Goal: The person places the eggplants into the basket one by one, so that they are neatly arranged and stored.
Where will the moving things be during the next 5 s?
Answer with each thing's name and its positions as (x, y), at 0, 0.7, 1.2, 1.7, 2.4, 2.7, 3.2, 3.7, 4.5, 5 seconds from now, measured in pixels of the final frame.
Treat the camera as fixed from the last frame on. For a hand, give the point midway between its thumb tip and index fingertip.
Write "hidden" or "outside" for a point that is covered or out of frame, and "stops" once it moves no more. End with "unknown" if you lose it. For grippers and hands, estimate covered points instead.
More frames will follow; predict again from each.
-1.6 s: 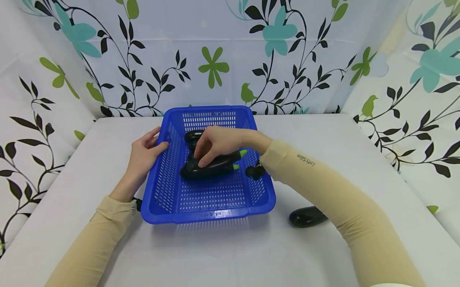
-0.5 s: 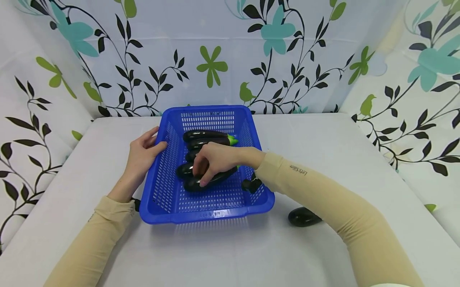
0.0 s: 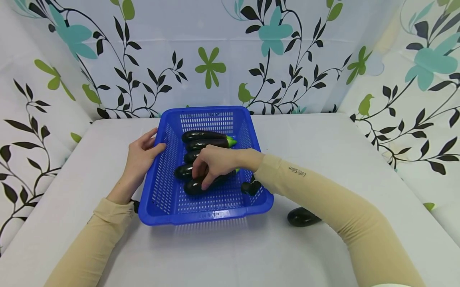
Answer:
right hand: (195, 184) (192, 178) (192, 177) (194, 175) (205, 168) (213, 165) (225, 163) (235, 162) (257, 161) (267, 167)

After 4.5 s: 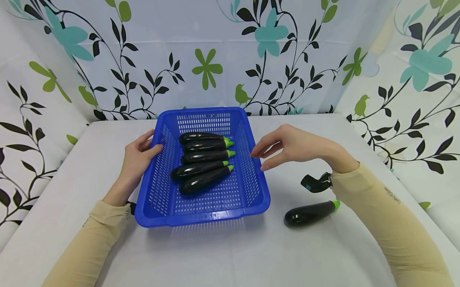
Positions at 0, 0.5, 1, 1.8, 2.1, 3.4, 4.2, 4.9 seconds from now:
right hand: (253, 162) (264, 168) (274, 173) (286, 186) (288, 189) (293, 203) (298, 211) (297, 212)

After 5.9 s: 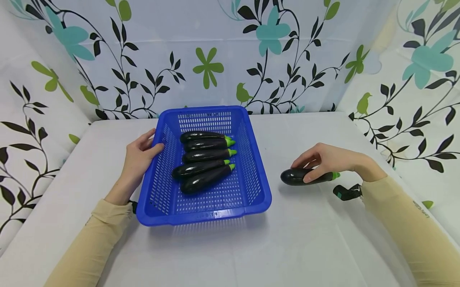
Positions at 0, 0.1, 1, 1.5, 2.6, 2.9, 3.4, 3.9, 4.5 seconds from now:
dark purple eggplant with green stem: (308, 176) (307, 173) (294, 143) (277, 133) (236, 136) (225, 143) (212, 156) (208, 175) (207, 186)
right hand: (294, 174) (292, 171) (279, 139) (261, 129) (218, 135) (207, 142) (193, 158) (190, 177) (189, 190)

